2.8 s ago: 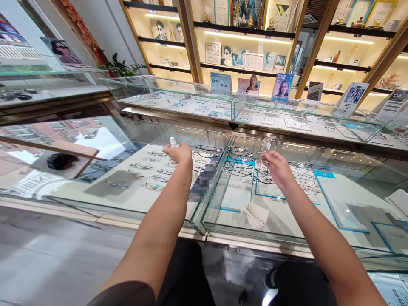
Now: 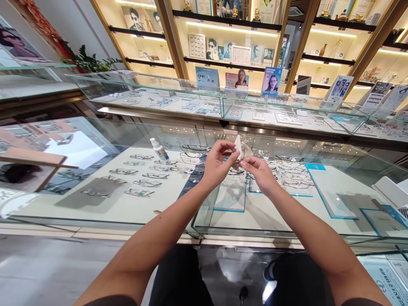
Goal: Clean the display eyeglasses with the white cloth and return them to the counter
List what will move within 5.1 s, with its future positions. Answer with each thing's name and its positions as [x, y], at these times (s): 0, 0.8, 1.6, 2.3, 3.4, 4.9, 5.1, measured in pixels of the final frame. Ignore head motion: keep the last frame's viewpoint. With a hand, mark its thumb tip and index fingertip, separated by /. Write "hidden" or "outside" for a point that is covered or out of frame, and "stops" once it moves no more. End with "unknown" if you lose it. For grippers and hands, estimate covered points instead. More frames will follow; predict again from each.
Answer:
white cleaning cloth: [240, 150] [237, 152] [235, 151] [248, 163] [239, 162] [253, 205] [253, 205]
round thin wire-frame eyeglasses: [244, 156] [241, 158] [242, 158] [252, 146] [267, 137] [252, 159] [250, 160]
left hand: [240, 151]/[233, 148] [240, 153]/[239, 153] [235, 145]/[237, 157] [249, 158]/[243, 171] [244, 154]/[237, 168] [245, 164]/[235, 148] [250, 173]/[237, 152]
right hand: [238, 162]/[240, 166] [236, 165]/[238, 168] [238, 165]/[238, 166] [250, 152]/[249, 154] [267, 141]/[268, 146] [256, 163]/[261, 167] [254, 166]/[259, 169]

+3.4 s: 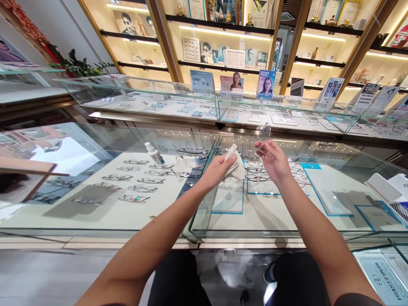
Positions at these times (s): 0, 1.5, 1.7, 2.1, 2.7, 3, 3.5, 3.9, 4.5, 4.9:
white cleaning cloth: [235, 164] [250, 206] stops
round thin wire-frame eyeglasses: [262, 139] [248, 160] [246, 161] [245, 161] [244, 152] [241, 143] [249, 98] [245, 99] [243, 96] [250, 97]
left hand: [240, 156]/[233, 169] [241, 165]/[231, 150] [246, 174]/[233, 154] [245, 174]/[234, 157] [238, 162]/[220, 153] [235, 148]/[214, 142] [237, 110]/[200, 97] [238, 114]/[200, 97] [239, 112]/[187, 80] [238, 111]/[210, 85]
right hand: [262, 143]/[263, 147] [252, 164]/[257, 168] [250, 167]/[256, 170] [250, 168]/[255, 171] [253, 156]/[255, 146] [249, 147]/[256, 132] [267, 111]/[277, 87] [268, 115]/[275, 93] [268, 117]/[274, 95] [273, 114]/[283, 88]

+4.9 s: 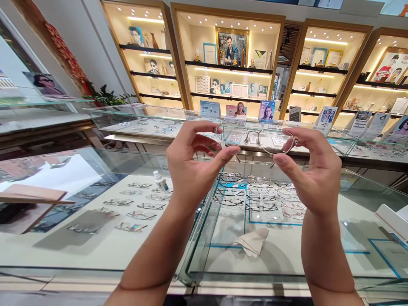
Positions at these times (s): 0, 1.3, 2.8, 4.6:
round thin wire-frame eyeglasses: [253, 139] [254, 137] [252, 140] [250, 167]
left hand: [242, 151]/[219, 129] [243, 155]/[212, 124] [242, 151]/[217, 124] [251, 147]/[253, 160]
right hand: [273, 154]/[281, 133] [296, 136]/[287, 131] [289, 136]/[284, 135] [250, 168]/[247, 164]

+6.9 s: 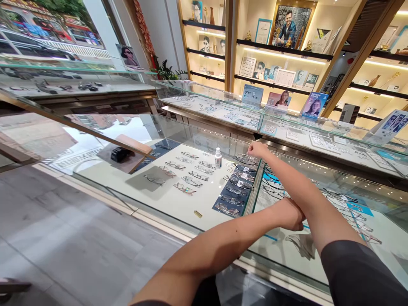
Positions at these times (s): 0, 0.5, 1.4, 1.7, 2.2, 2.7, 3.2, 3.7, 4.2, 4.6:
white display counter drawer: hidden [288, 274] [288, 274] [280, 274] outside stops
thin eyeglasses with black temple tips: hidden hidden [324, 188] [324, 188] [324, 188] [323, 187] [315, 183] [320, 184] [386, 232] outside
left hand: [299, 220]/[297, 220] [293, 187]/[288, 192] [258, 251]/[253, 256] [257, 255]/[252, 266] unknown
right hand: [248, 153]/[248, 154] [338, 192]/[339, 195] [379, 261]/[373, 244] [377, 264]/[369, 245] outside/[399, 263] outside/[407, 271] [406, 268]/[403, 273] [402, 265]/[399, 270] [397, 261]/[394, 267] [400, 259]/[396, 265]

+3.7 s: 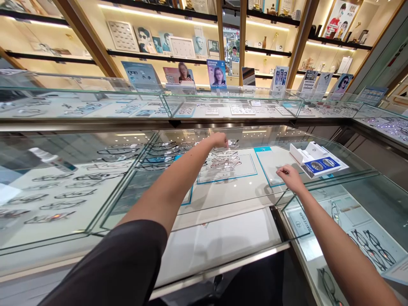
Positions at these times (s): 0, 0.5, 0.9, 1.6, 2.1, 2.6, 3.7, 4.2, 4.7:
thin eyeglasses with black temple tips: [228, 143] [241, 154] [254, 214] [270, 181] [274, 167] [273, 162] [262, 158] stops
left hand: [229, 148]/[225, 147] [240, 157]/[235, 158] [249, 217]/[249, 221] [264, 183]/[264, 185] [273, 169]/[272, 171] [272, 164]/[271, 166] [250, 200]/[252, 197] [213, 265]/[208, 265] [230, 219]/[222, 217]
right hand: [277, 171]/[277, 174] [274, 170]/[275, 174] [275, 168]/[275, 172] [281, 164]/[284, 176] [281, 171]/[284, 182] [282, 172]/[284, 184] [237, 226]/[249, 240] [227, 202]/[229, 205] unknown

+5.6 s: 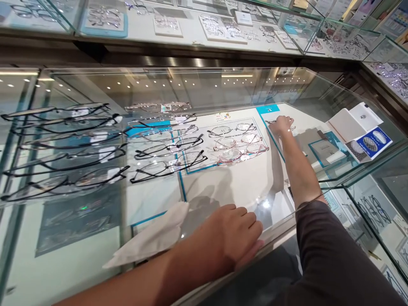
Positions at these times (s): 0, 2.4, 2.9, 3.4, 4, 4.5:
thin silver metal eyeglasses: [232, 130] [232, 130] [232, 130] [237, 128] [251, 112] [284, 257]
left hand: [260, 239]/[248, 240] [259, 224]/[252, 219] [258, 218]/[251, 218] [261, 219]/[252, 222] [259, 217]/[252, 218] [257, 215]/[249, 216]

